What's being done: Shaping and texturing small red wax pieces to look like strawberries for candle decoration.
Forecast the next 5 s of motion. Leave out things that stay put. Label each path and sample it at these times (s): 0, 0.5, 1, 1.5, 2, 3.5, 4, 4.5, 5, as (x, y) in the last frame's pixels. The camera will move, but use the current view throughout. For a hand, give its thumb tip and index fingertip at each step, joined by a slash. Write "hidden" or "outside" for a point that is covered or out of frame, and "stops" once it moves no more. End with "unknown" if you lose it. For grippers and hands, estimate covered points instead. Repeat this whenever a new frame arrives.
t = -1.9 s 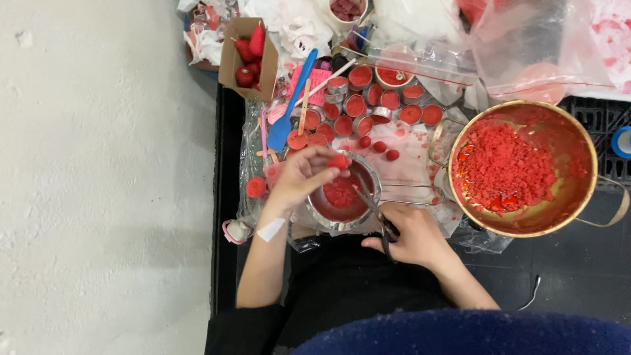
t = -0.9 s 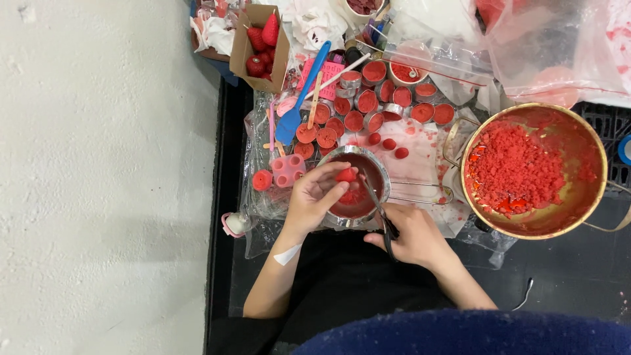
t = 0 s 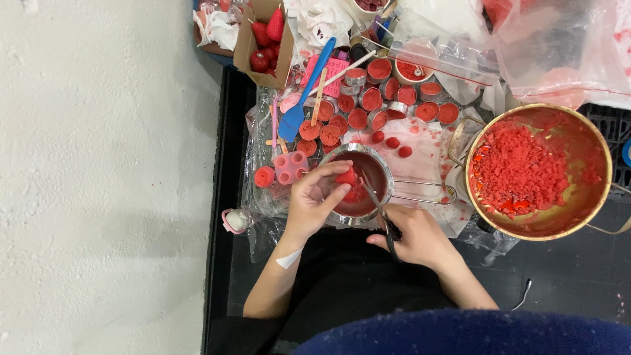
left hand: (345, 189)/(345, 168) (349, 191)/(339, 165) (350, 190)/(338, 165) (348, 192)/(348, 181) (344, 189)/(343, 182) (340, 189)/(341, 170) (347, 195)/(343, 173) (335, 186)/(329, 178) (337, 185)/(343, 169)

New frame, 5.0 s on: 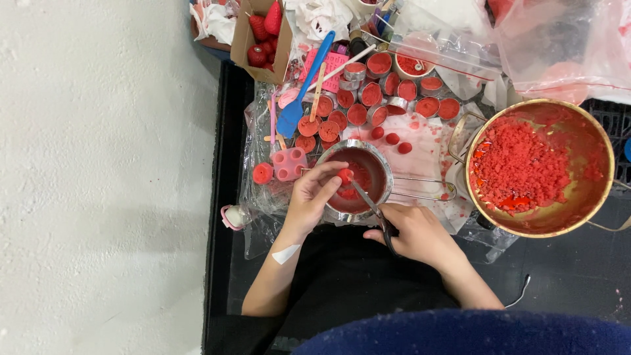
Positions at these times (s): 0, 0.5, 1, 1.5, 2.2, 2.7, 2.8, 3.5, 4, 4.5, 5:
black-handled scissors: (377, 210) (385, 211) (385, 210) (399, 204) (382, 197) (365, 187) (363, 186) (376, 179) (376, 178) (394, 196) (390, 194)
small red wax strawberry: (345, 176) (371, 140) (411, 121) (398, 131) stops
small steel melting pot: (354, 180) (354, 180) (354, 180) (354, 180) (354, 180) (354, 180) (354, 180) (358, 195) (363, 203) stops
thin metal needle tool: hidden hidden hidden hidden hidden hidden hidden hidden (346, 157) (328, 157) (315, 151)
left hand: (337, 180)/(343, 165) (377, 150)/(374, 125) (400, 128)/(409, 117) (374, 178)/(364, 165) (340, 204)/(345, 196) (346, 203)/(345, 194) (340, 203)/(343, 195) (318, 161)/(317, 159) (319, 162)/(315, 162) (313, 169)/(306, 166) (290, 164)/(286, 158)
right hand: (366, 238)/(381, 219) (377, 234)/(392, 213) (378, 235)/(390, 209) (388, 227)/(402, 205) (393, 225)/(391, 192) (383, 208)/(377, 187) (380, 207)/(375, 188) (379, 188)/(376, 172) (384, 190)/(379, 185) (365, 198)/(362, 192) (364, 204)/(367, 192)

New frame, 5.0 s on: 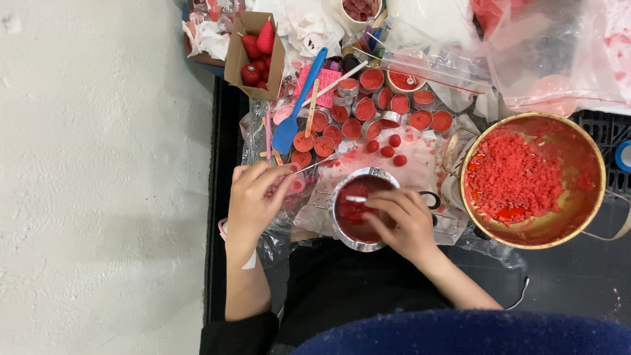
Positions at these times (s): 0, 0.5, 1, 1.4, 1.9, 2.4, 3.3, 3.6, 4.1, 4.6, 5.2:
black-handled scissors: (394, 204) (381, 200) (387, 203) stops
small red wax strawberry: (373, 146) (373, 146) (373, 146) (377, 145) (374, 148) (349, 181) (340, 188) (347, 189) (342, 187) (345, 189) (357, 195)
thin metal needle tool: (319, 163) (329, 162) (381, 182) (422, 204) (401, 215) (405, 217) (406, 217) (405, 215) (409, 207) (417, 221) (413, 213)
left hand: (294, 176)/(290, 171) (301, 176)/(296, 171) (335, 182)/(334, 178) (381, 151)/(376, 141) (373, 154)/(359, 150) (342, 189)/(350, 170) (332, 183)/(349, 181) (340, 193)/(345, 175) (332, 189)/(343, 175) (332, 188)/(344, 177) (357, 206)/(361, 185)
right hand: (368, 214)/(371, 201) (349, 202)/(344, 193) (379, 196)/(381, 169) (416, 196)/(405, 196) (383, 223)/(380, 211) (390, 213)/(393, 209) (386, 213)/(384, 208) (390, 208)/(390, 206) (392, 206)/(394, 203) (407, 216)/(413, 213) (396, 210)/(400, 206)

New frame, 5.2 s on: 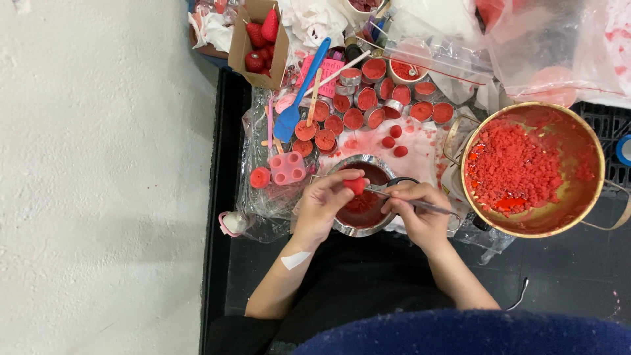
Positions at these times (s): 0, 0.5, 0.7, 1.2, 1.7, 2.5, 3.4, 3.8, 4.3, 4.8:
small red wax strawberry: (355, 184) (341, 175) (337, 171) (360, 192) (369, 196) (376, 204) (299, 162) (325, 177) (337, 180) (341, 185)
thin metal needle tool: (410, 202) (366, 218) (364, 201) (375, 195) hidden hidden (378, 199) (376, 186) (364, 189) (362, 190)
left hand: (355, 196)/(358, 175) (333, 174)/(346, 160) (331, 172)/(337, 161) (360, 192)/(368, 184) (377, 201)/(382, 187) (388, 211)/(391, 195) (305, 167)/(304, 143) (332, 181)/(327, 166) (343, 190)/(345, 170) (344, 192)/(350, 178)
right hand: (393, 200)/(397, 196) (363, 249)/(359, 207) (365, 234)/(360, 195) (379, 197)/(378, 189) (382, 203)/(382, 190) (384, 204)/(383, 196) (379, 202)/(371, 200) (382, 196)/(373, 184) (378, 202)/(365, 181) (379, 203)/(362, 182)

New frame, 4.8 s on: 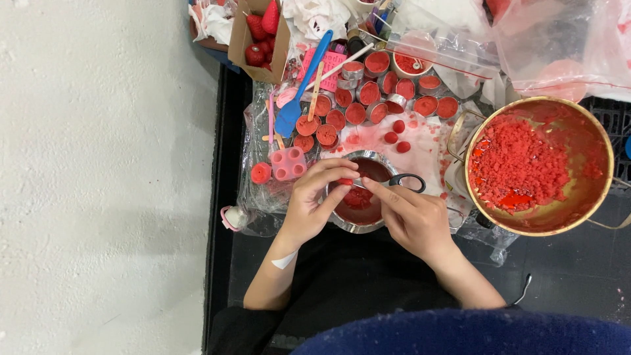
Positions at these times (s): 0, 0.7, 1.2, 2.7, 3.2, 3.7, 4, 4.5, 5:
thin metal needle tool: (367, 186) (396, 186) (422, 172) (426, 185) (429, 205) (420, 200) stops
left hand: (348, 188)/(355, 174) (340, 183)/(351, 170) (344, 188)/(358, 182) (353, 193)/(360, 183) (339, 191)/(352, 186) (343, 194)/(354, 187) (350, 196)/(357, 188) (353, 196)/(358, 188) (352, 193)/(348, 171)
right hand: (384, 200)/(367, 178) (394, 195)/(385, 181) (384, 180)/(393, 174) (381, 187)/(390, 180) (381, 194)/(394, 191) (381, 193)/(388, 188) (381, 200)/(392, 195) stops

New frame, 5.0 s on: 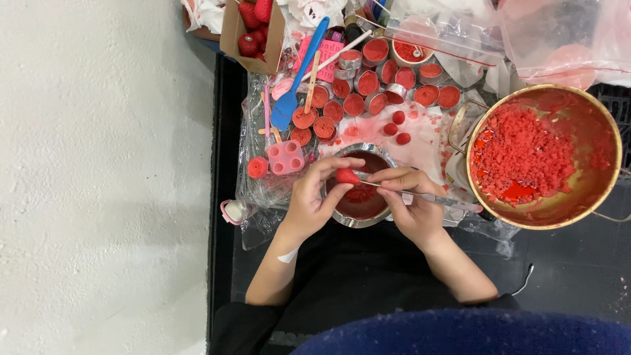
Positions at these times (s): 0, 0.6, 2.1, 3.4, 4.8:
small red wax strawberry: (347, 177) (350, 175) (335, 171) (327, 156) (356, 160)
thin metal needle tool: (421, 195) (421, 195) (412, 195) (404, 201) (393, 197)
left hand: (350, 184)/(347, 161) (352, 183)/(348, 165) (326, 173)/(346, 163) (312, 152)/(332, 149) (345, 157)/(360, 148)
right hand: (378, 188)/(390, 184) (380, 185)/(390, 184) (382, 181)/(380, 176) (399, 194)/(396, 187) (389, 186)/(385, 182)

